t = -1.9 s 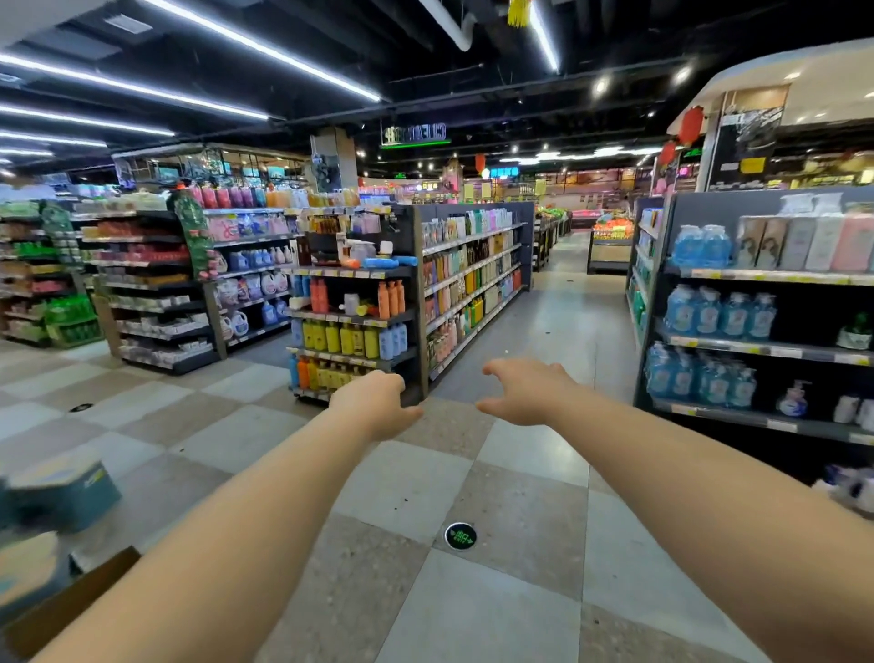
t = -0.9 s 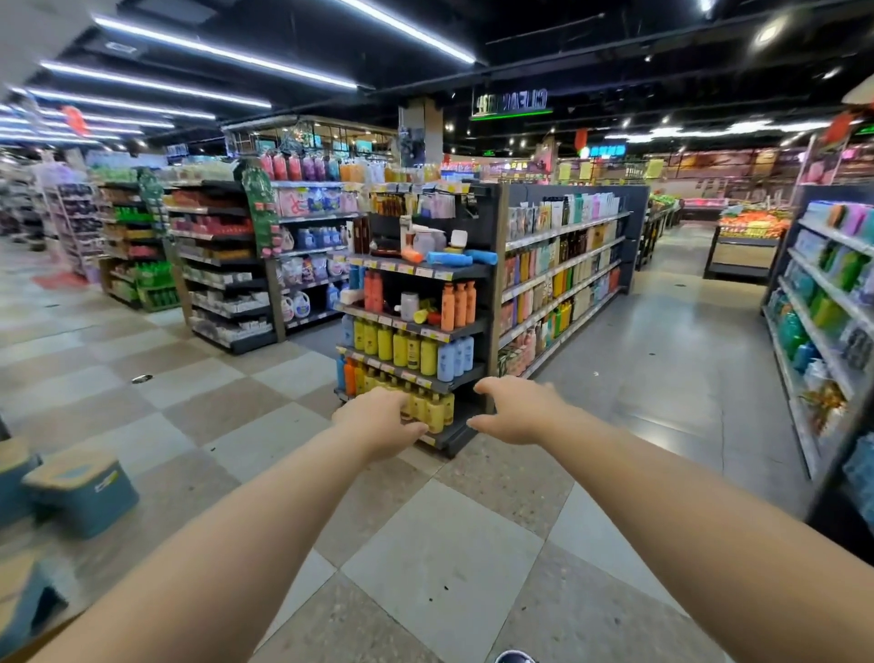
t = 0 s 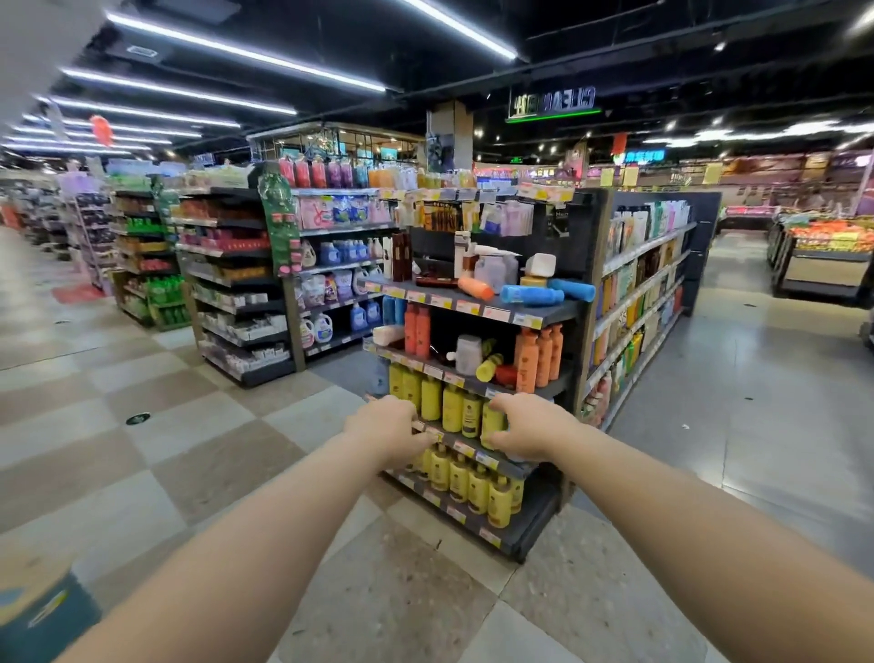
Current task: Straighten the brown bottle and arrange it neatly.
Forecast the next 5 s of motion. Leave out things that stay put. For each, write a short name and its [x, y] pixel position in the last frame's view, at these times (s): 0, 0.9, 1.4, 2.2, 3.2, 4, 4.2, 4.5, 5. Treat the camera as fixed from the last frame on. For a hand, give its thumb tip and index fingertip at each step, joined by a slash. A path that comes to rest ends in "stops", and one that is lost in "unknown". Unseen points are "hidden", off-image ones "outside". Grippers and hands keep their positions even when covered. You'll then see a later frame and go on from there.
brown bottle with green label: [434, 282] [434, 282] [434, 282] [425, 272] [426, 252] [431, 250] [435, 249] [436, 249] [432, 243]
left hand: [436, 432]/[410, 421] [376, 300]/[369, 298] [372, 286]/[369, 286] [422, 278]/[424, 274] [435, 265]/[440, 261] [444, 271]/[445, 261] [442, 272]/[446, 262] [439, 273]/[439, 270] [432, 285]/[432, 274]
right hand: [480, 431]/[485, 397] [388, 303]/[396, 294] [384, 283]/[390, 277] [431, 278]/[438, 275] [431, 256]/[440, 258] [434, 264]/[446, 257] [442, 267]/[452, 258] [444, 266]/[458, 258] [448, 265]/[465, 253]

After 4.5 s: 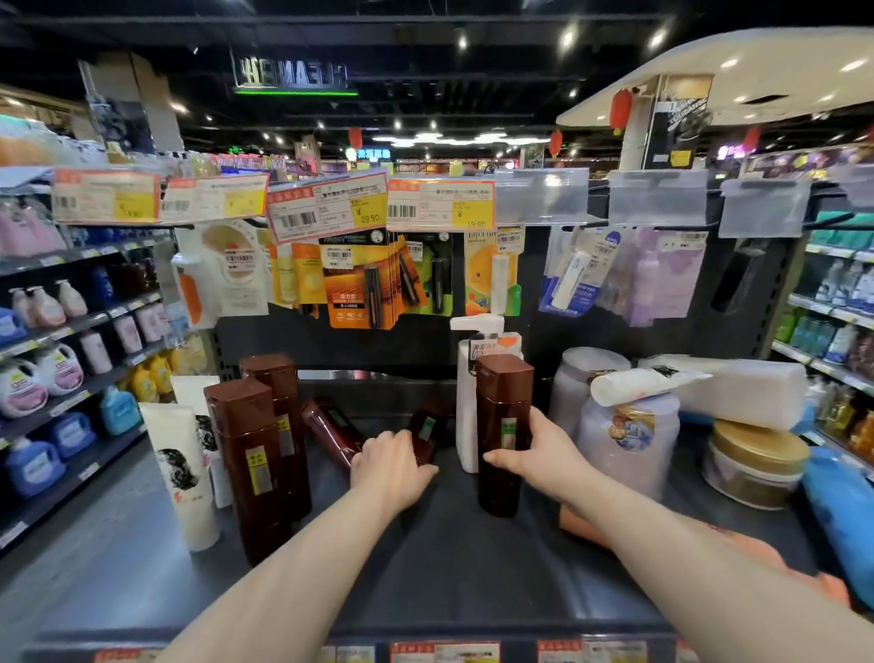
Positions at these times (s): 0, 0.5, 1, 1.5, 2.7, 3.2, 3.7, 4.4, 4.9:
brown bottle with green label: [423, 435] [427, 463] [419, 450] [463, 459] [449, 445] [390, 430] [367, 439] [351, 399] [351, 399]
brown bottle with green label: [332, 431] [332, 431] [332, 431] [345, 438] [386, 502] [362, 500] [295, 499] [348, 475] [359, 473]
left hand: [434, 461]/[407, 438] [433, 518]/[393, 461] [434, 522]/[393, 453] [404, 495]/[378, 450] [410, 508]/[343, 451] [391, 551]/[327, 473] [327, 556]/[253, 481] [374, 526]/[312, 453] [378, 533]/[321, 447]
right hand: [482, 454]/[499, 407] [506, 453]/[539, 393] [416, 476]/[435, 461] [429, 491]/[451, 440] [422, 473]/[443, 427] [359, 463]/[378, 419] [352, 495]/[367, 443] [396, 473]/[383, 445] [352, 522]/[359, 471]

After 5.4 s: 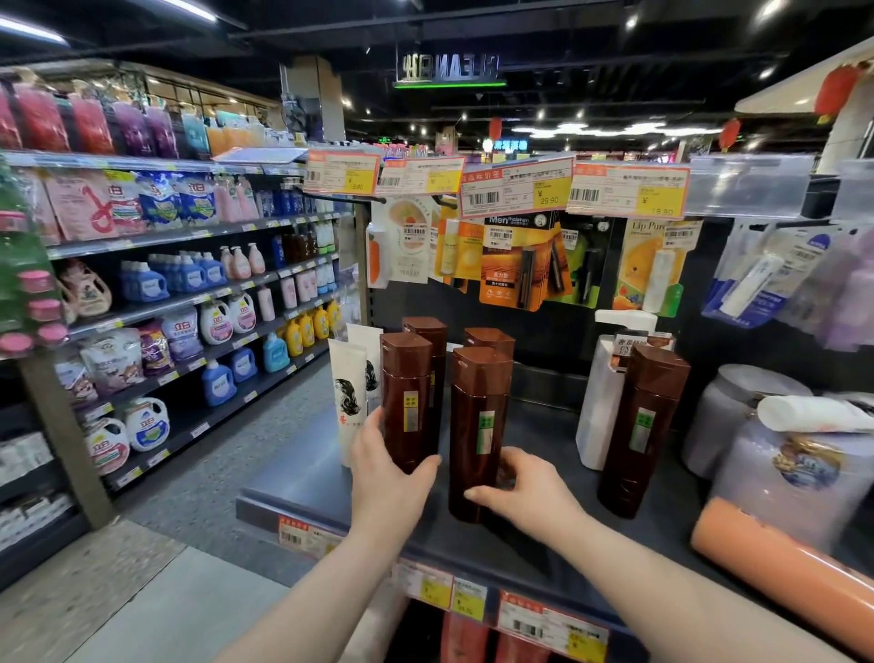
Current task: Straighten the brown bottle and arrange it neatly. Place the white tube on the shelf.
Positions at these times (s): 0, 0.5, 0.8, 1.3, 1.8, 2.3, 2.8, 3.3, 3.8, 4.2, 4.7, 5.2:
brown bottle with green label: [642, 429] [642, 429] [642, 429] [641, 431] [587, 420] [513, 390] [503, 384] stops
left hand: [436, 452]/[387, 402] [424, 449]/[391, 419] [423, 452]/[385, 416] [479, 472]/[436, 411] [506, 483]/[432, 415] [496, 475]/[438, 428] [492, 477]/[443, 431] [491, 477]/[442, 434] [528, 512]/[458, 434] [783, 577]/[764, 488] [812, 407]/[775, 379] [806, 489]/[782, 439]
right hand: [463, 485]/[483, 441] [462, 479]/[476, 443] [460, 482]/[475, 447] [625, 439]/[672, 429] [570, 448]/[597, 412] [500, 425]/[511, 394] [491, 422]/[496, 390] [485, 422]/[493, 395] [605, 456]/[596, 441] [851, 534]/[853, 527] [867, 454]/[869, 456] [804, 411]/[792, 409]

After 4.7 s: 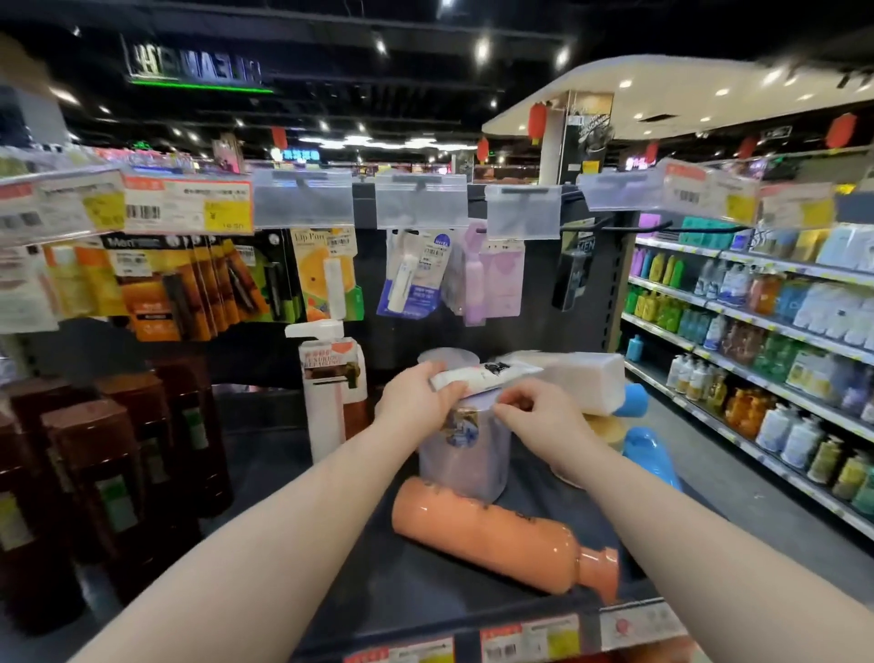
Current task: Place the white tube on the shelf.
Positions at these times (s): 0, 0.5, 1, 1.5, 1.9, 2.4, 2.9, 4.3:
white tube with black portrait: [481, 376] [436, 390] outside outside outside outside outside outside
left hand: [460, 377]/[444, 358] [422, 460]/[402, 421] outside outside outside outside outside outside
right hand: [495, 406]/[495, 407] [422, 389]/[418, 389] outside outside outside outside outside outside

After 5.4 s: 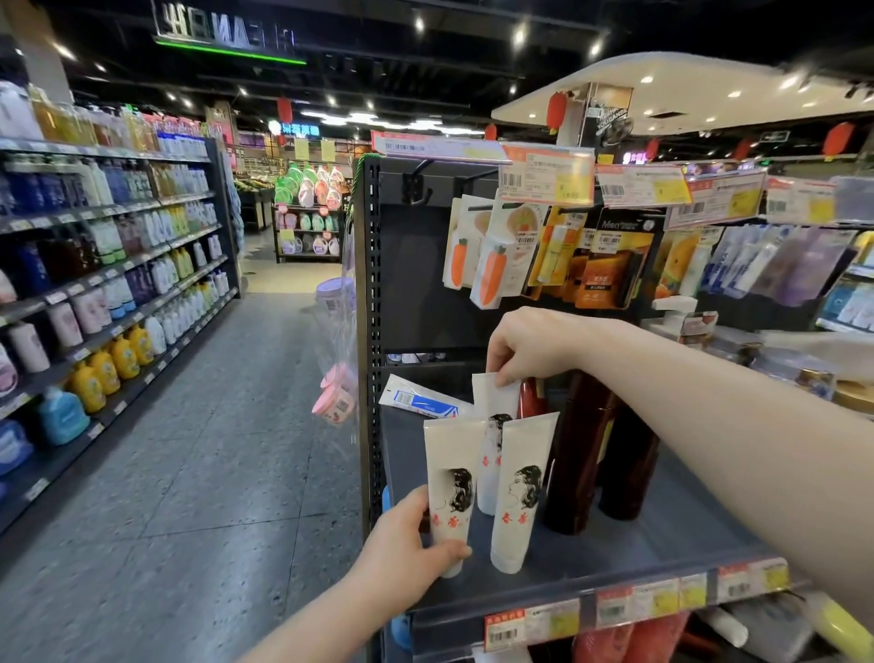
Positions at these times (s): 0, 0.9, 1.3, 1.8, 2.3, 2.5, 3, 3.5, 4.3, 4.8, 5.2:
white tube with black portrait: [426, 401] [426, 401] [426, 401] [426, 401] [426, 401] [416, 403] [437, 414] [405, 385] [455, 434] [453, 446] [454, 470]
left hand: [468, 543]/[458, 502] [471, 539]/[457, 496] [444, 511]/[431, 480] [252, 455]/[252, 440] [304, 425]/[305, 407] [332, 396]/[341, 377] [383, 376]/[395, 363] [405, 383]/[412, 379] [432, 480]/[440, 447] [429, 490]/[452, 467] [410, 514]/[450, 493]
right hand: [489, 378]/[483, 374] [497, 387]/[474, 379] [475, 326]/[458, 321] [232, 394]/[235, 393] [374, 419]/[380, 402] [417, 411]/[418, 383] [426, 420]/[424, 403] [404, 374]/[414, 359] [400, 492]/[430, 459] [409, 494]/[449, 467] [384, 519]/[402, 489]

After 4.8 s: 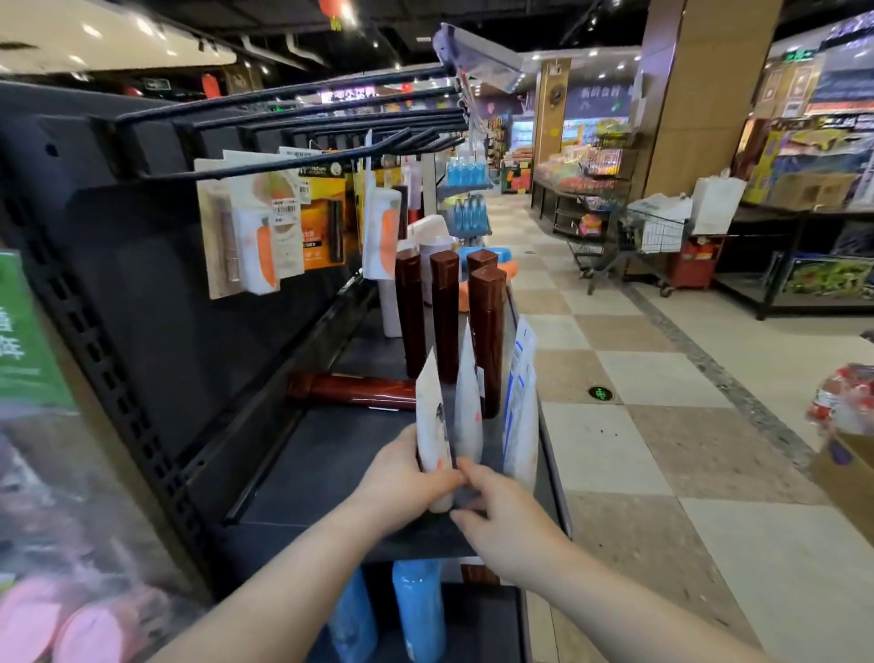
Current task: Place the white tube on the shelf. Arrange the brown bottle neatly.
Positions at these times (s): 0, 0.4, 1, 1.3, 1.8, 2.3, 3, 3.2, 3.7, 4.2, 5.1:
brown bottle with yellow label: [355, 391] [355, 391] [355, 391] [364, 394] [381, 401] [364, 433] [334, 383] [316, 385] [381, 377] [420, 361] [414, 348]
white tube with black portrait: [433, 431] [457, 442] stops
left hand: [466, 475]/[445, 447] [471, 511]/[466, 462] [445, 503]/[453, 459] [375, 404]/[362, 374] [359, 410]/[359, 367] [350, 451]/[348, 403] [329, 427]/[253, 365] [316, 434]/[302, 402] [359, 402]/[350, 370] [431, 370]/[421, 339] [454, 358]/[424, 330]
right hand: [450, 504]/[440, 450] [481, 535]/[448, 506] [478, 516]/[467, 503] [353, 489]/[331, 455] [347, 461]/[343, 427] [351, 452]/[350, 403] [301, 449]/[316, 387] [281, 462]/[306, 379] [412, 325]/[402, 310] [503, 282]/[497, 274] [476, 281]/[471, 266]

